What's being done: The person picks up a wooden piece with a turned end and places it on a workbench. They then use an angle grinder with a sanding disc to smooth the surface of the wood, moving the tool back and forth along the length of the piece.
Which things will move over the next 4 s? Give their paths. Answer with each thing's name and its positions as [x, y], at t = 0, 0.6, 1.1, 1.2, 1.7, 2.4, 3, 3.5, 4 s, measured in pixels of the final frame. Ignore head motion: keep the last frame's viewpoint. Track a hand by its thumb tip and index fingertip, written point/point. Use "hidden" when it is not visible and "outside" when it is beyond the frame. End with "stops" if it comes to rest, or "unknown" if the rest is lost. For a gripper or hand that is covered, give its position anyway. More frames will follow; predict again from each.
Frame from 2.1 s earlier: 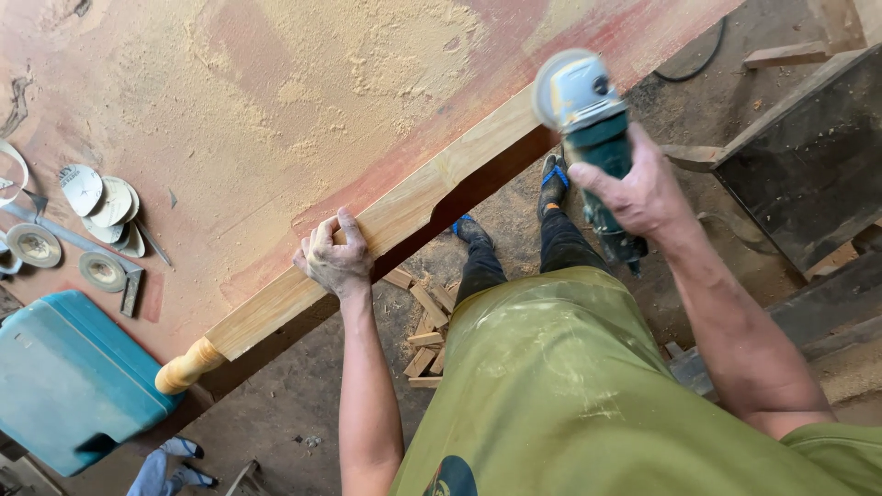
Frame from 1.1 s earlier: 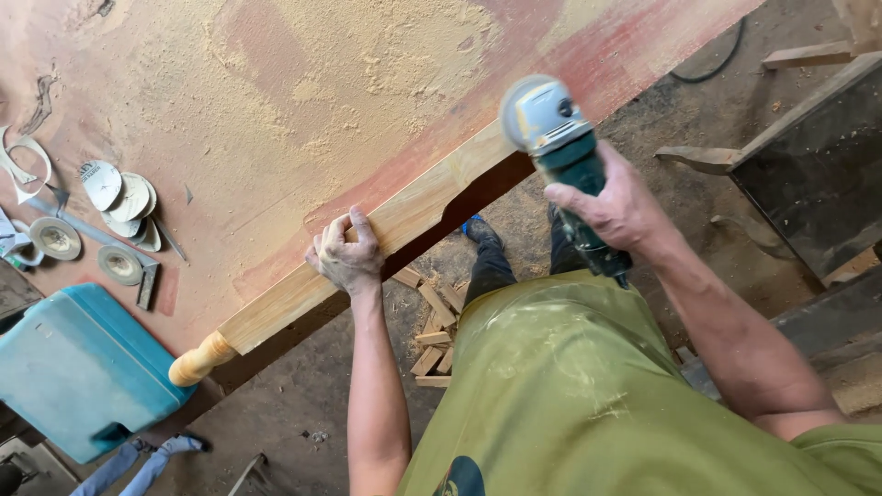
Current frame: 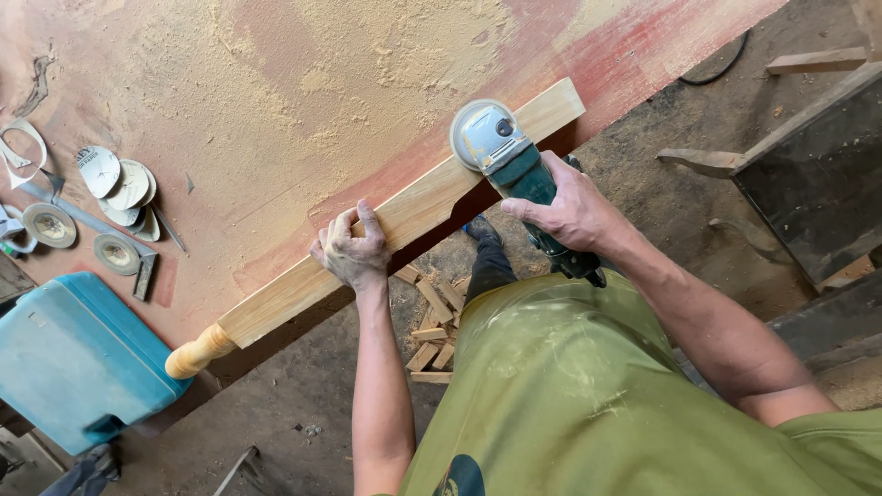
teal and silver angle grinder: [522, 176] [537, 168] [529, 188] [528, 189] [527, 190] [538, 182] [535, 198] [537, 195] [545, 198]
right hand: [501, 204]/[521, 176] [514, 197]/[538, 165] [513, 214]/[529, 184] [511, 215]/[527, 186] [509, 217]/[525, 188] [516, 211]/[534, 175] [513, 222]/[528, 190] [516, 221]/[534, 188] [522, 222]/[540, 195]

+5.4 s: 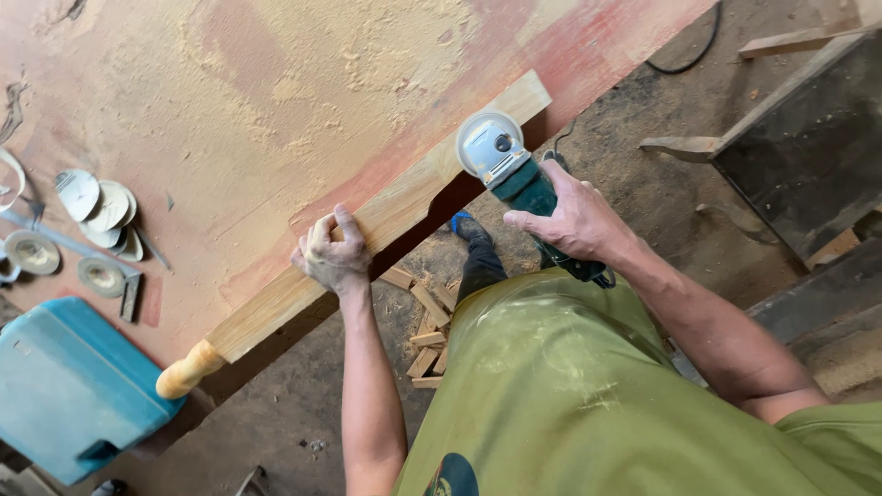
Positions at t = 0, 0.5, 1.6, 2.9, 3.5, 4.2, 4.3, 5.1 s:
teal and silver angle grinder: [525, 189] [563, 163] [600, 175] [480, 179] [506, 176] [520, 170] [506, 173] [475, 177]
left hand: [342, 208]/[344, 221] [343, 207]/[343, 219] [377, 231]/[353, 211] [361, 205]/[343, 216] stops
right hand: [508, 215]/[529, 183] [543, 189]/[565, 159] [568, 204]/[589, 172] [464, 206]/[483, 180] [484, 204]/[507, 180] [492, 197]/[515, 171] [481, 199]/[502, 174] [456, 202]/[467, 175]

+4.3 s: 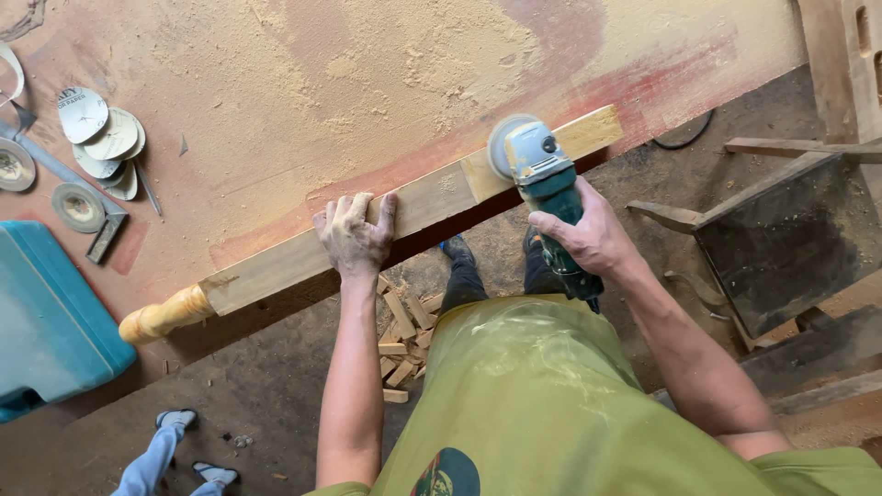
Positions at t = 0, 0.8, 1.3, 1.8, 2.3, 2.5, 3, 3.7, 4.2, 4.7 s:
teal and silver angle grinder: [551, 196] [521, 192] [528, 189] [548, 194] [539, 204] [527, 205] [527, 207] [558, 204] [547, 211] [531, 215]
right hand: [524, 214]/[544, 196] [500, 211]/[512, 189] [502, 208]/[525, 190] [528, 214]/[549, 196] [518, 222]/[536, 203] [505, 231]/[521, 211] [509, 227]/[528, 209] [535, 221]/[558, 199] [525, 230]/[543, 210] [509, 235]/[524, 212]

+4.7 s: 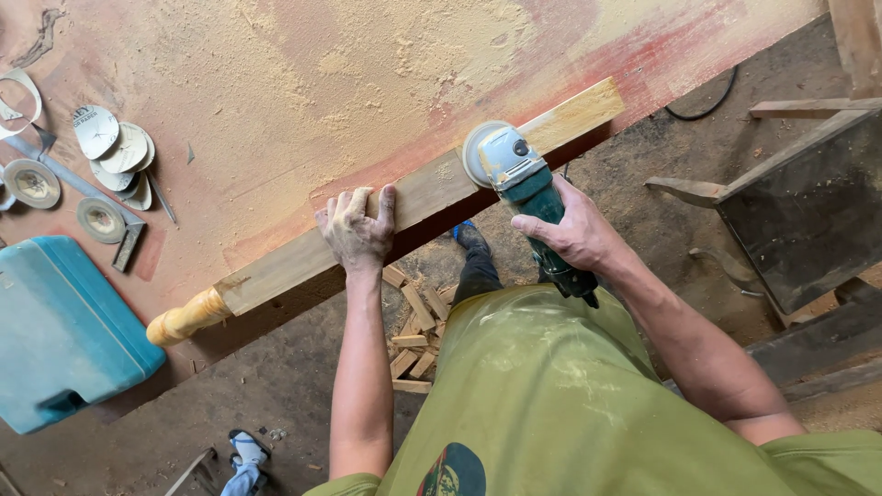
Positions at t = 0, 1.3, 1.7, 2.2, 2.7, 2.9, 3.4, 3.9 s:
wooden leg with a turned end: [390, 212] [389, 214] [390, 214] [389, 217] [403, 211] [410, 208] [415, 200] [405, 203]
teal and silver angle grinder: [529, 197] [592, 182] [543, 194] [570, 180] [627, 161] [644, 156] [676, 151] [610, 178]
right hand: [507, 219]/[523, 195] [565, 200]/[591, 182] [520, 213]/[543, 190] [546, 199]/[568, 173] [604, 178]/[627, 162] [617, 169]/[641, 154] [643, 156]/[668, 144] [583, 194]/[609, 179]

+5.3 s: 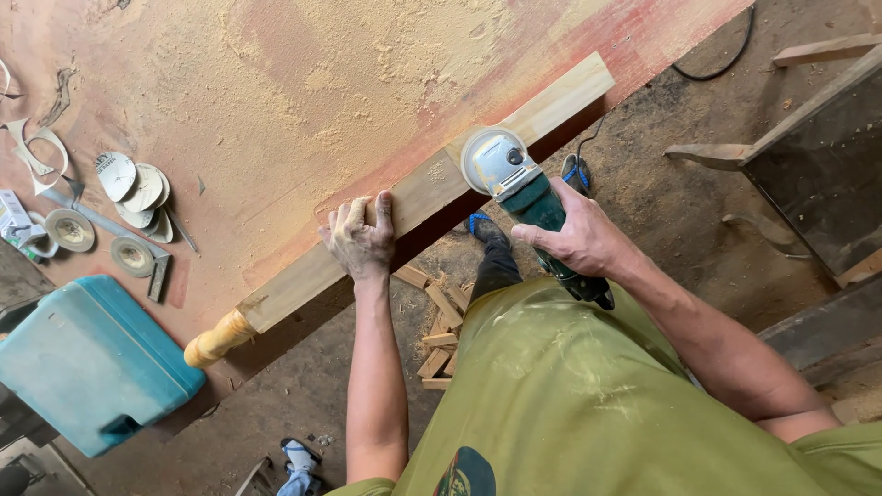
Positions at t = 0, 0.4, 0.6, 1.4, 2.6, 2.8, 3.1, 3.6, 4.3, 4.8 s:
teal and silver angle grinder: [532, 204] [538, 202] [544, 200] [586, 179] [535, 205] [537, 202] [546, 198] [572, 184] [529, 194] [529, 194]
right hand: [510, 228]/[530, 200] [514, 225]/[534, 196] [526, 225]/[545, 193] [562, 200]/[588, 175] [515, 229]/[531, 199] [519, 227]/[538, 197] [530, 225]/[548, 193] [548, 209]/[573, 182] [509, 219]/[525, 188] [507, 217]/[526, 185]

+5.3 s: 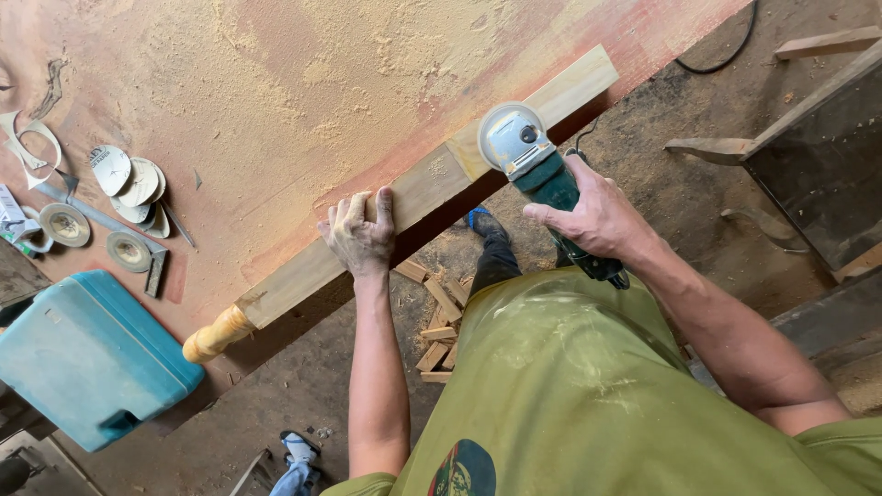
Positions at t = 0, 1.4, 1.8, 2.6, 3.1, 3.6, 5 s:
teal and silver angle grinder: [546, 182] [525, 183] [532, 179] [528, 175] [518, 176] [524, 172] [524, 166]
right hand: [524, 208]/[547, 179] [503, 207]/[518, 173] [512, 204]/[532, 172] [511, 201]/[527, 172] [501, 203]/[515, 173] [507, 200]/[524, 163] [506, 194]/[527, 163]

